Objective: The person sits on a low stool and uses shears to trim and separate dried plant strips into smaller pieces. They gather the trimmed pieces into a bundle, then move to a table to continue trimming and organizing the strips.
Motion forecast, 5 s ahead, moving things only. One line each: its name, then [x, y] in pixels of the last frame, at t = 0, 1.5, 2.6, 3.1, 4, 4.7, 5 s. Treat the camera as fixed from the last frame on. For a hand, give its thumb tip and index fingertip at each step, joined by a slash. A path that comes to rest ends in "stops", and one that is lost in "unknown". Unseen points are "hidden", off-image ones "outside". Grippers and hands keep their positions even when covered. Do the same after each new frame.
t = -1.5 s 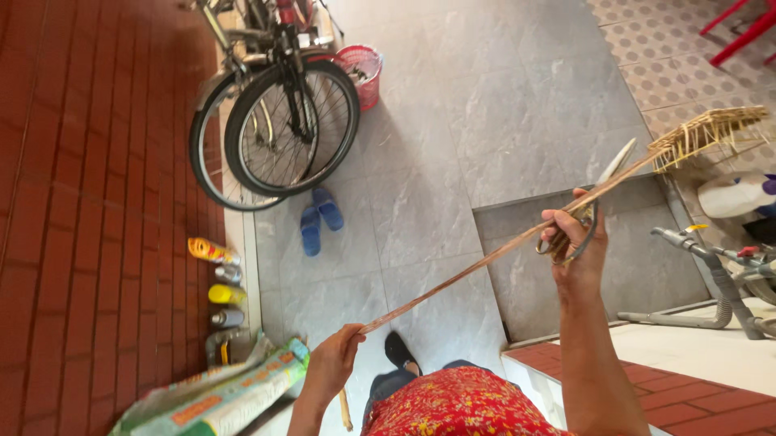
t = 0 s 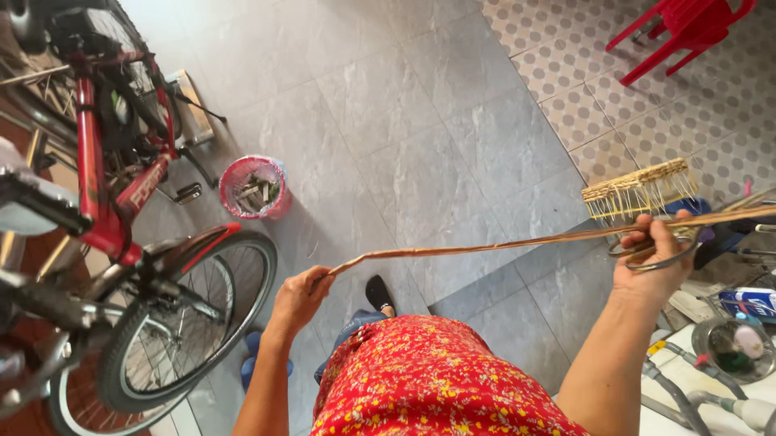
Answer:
metal shears: [679, 236] outside outside outside outside outside outside
flat brown dried plant strip: [497, 247] outside outside outside hidden hidden hidden
left hand: [331, 276]/[330, 271] outside outside outside outside outside outside
right hand: [656, 224]/[681, 214] outside outside outside outside outside outside

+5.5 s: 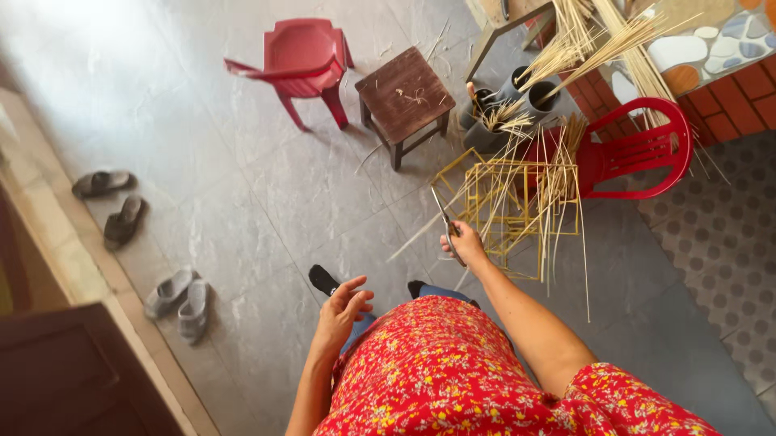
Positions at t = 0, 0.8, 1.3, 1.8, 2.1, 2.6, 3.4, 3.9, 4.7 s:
metal shears: [447, 226] [382, 224] [384, 148] [355, 156] [350, 157] [389, 116] [399, 13] [398, 24] outside
small red plastic armchair: [301, 67] [301, 67] [301, 67] [292, 70] [265, 38] [255, 11] outside outside outside
left hand: [361, 294]/[362, 281] [243, 164]/[256, 164] [254, 91]/[257, 91] [250, 39]/[256, 54] [196, 4]/outside outside/[195, 5] outside outside outside
right hand: [442, 235]/[446, 224] [368, 222]/[379, 217] [367, 144]/[383, 142] [337, 144]/[358, 151] [336, 143]/[355, 154] [376, 101]/[392, 110] outside/[404, 10] [391, 8]/[401, 20] outside

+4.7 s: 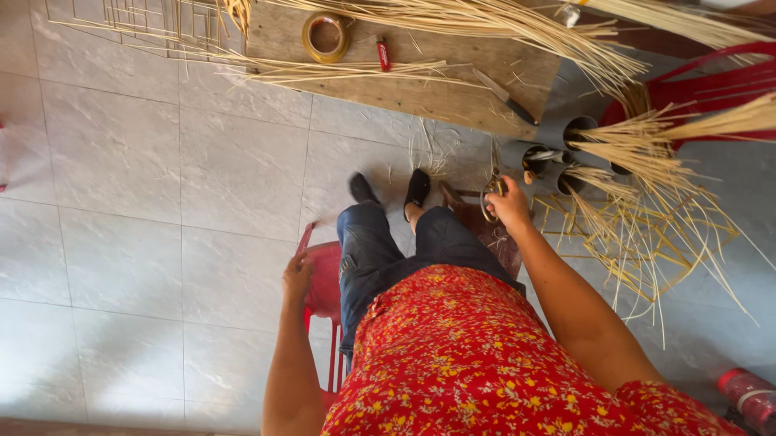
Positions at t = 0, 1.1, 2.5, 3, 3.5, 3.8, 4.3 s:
metal shears: [495, 184] [462, 111] [461, 151] [475, 124] [465, 96] [469, 116] [469, 116]
small red plastic armchair: [323, 291] [364, 233] hidden hidden hidden hidden hidden
left hand: [312, 257]/[305, 248] [311, 242]/[308, 232] [291, 147]/[291, 138] [336, 166]/[336, 162] [343, 159]/[343, 155] stops
right hand: [486, 195]/[498, 175] [449, 119]/[466, 109] [451, 158]/[468, 149] [473, 136]/[486, 120] [467, 107]/[478, 94] [512, 109]/[521, 91] [514, 124]/[525, 121]

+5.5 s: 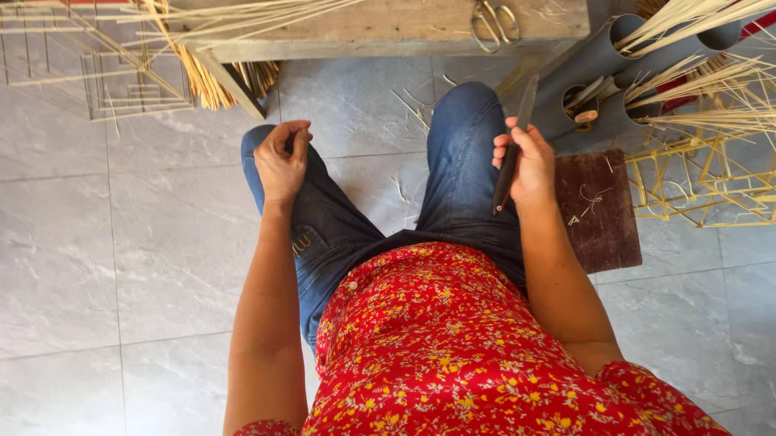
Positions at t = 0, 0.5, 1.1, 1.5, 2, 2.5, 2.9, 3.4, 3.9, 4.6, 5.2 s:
knife with black and red handle: [515, 143] [532, 151] [518, 146] [532, 143] [551, 156] [394, 150] [318, 127] [257, 96] [249, 96] [244, 105] [262, 105]
left hand: [303, 129]/[305, 124] [304, 126]/[306, 122] [291, 142]/[291, 138] [307, 133]/[308, 130] [297, 137]/[298, 133] [305, 147]/[303, 128] [293, 94]/[310, 99] [226, 73]/[248, 70] [218, 77]/[239, 70] [213, 87]/[234, 81] [231, 84]/[255, 79]
right hand: [518, 129]/[512, 122] [536, 137]/[530, 130] [518, 133]/[512, 127] [532, 134]/[525, 127] [552, 146]/[546, 137] [389, 146]/[378, 142] [328, 141]/[318, 137] [352, 118]/[359, 109] [346, 141]/[353, 130] [387, 157]/[393, 153] [425, 178]/[429, 179]

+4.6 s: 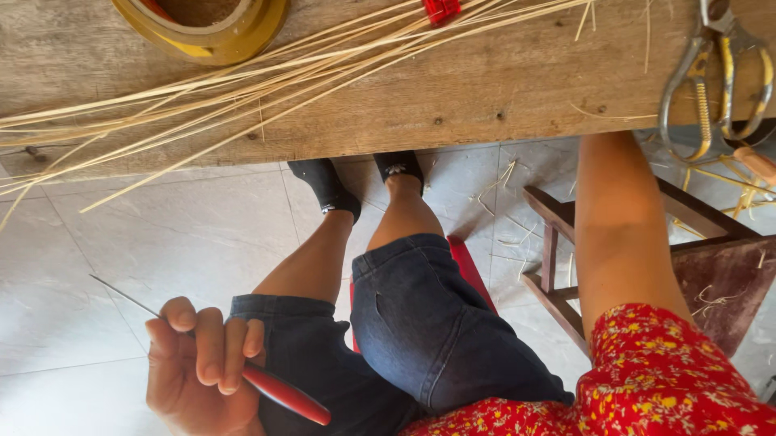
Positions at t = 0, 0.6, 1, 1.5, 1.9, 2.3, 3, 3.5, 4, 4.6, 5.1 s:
knife with black and red handle: [218, 354] [251, 360] [258, 341] [266, 329] [319, 304] [346, 308] [572, 77] [629, 42] [624, 55] [633, 62] [653, 64]
left hand: [150, 327]/[187, 336] [184, 330]/[226, 337] [195, 309]/[236, 318] [206, 299]/[247, 291] [261, 276]/[297, 253] [280, 298]/[320, 257] [418, 90]/[399, 55] outside outside outside outside
right hand: [423, 154]/[431, 144] [472, 182]/[477, 182] [435, 135]/[443, 135] [500, 101]/[514, 103] [531, 215]/[546, 186] [405, 325]/[399, 272] [606, 43]/[568, 39] [650, 20]/[616, 13] [645, 32]/[612, 31] [653, 37]/[622, 37] [675, 42]/[644, 41]

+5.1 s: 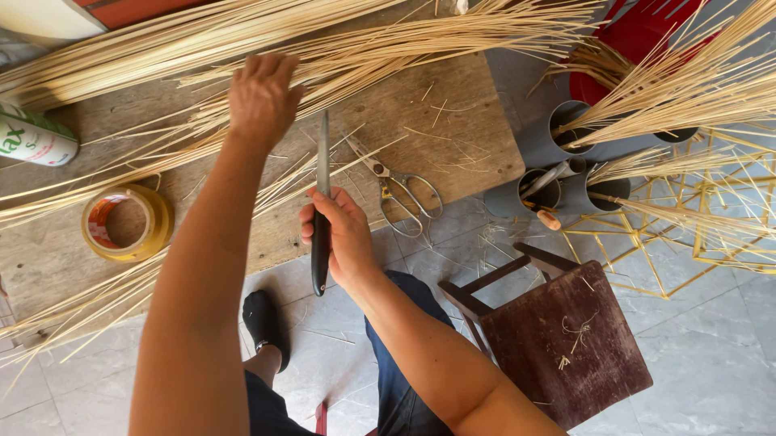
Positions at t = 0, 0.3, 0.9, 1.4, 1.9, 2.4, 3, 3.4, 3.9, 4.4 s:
bundle of thin pale strips: [388, 51] [387, 48] [357, 44] [290, 32] [236, 114] [301, 116] [305, 110] [301, 113] [296, 118] [296, 118]
left hand: [304, 89]/[294, 63] [352, 74]/[337, 33] [342, 59]/[320, 43] [293, 40]/[265, 31] [218, 126]/[203, 105] [246, 134]/[240, 123] [151, 138]/[153, 140] unknown

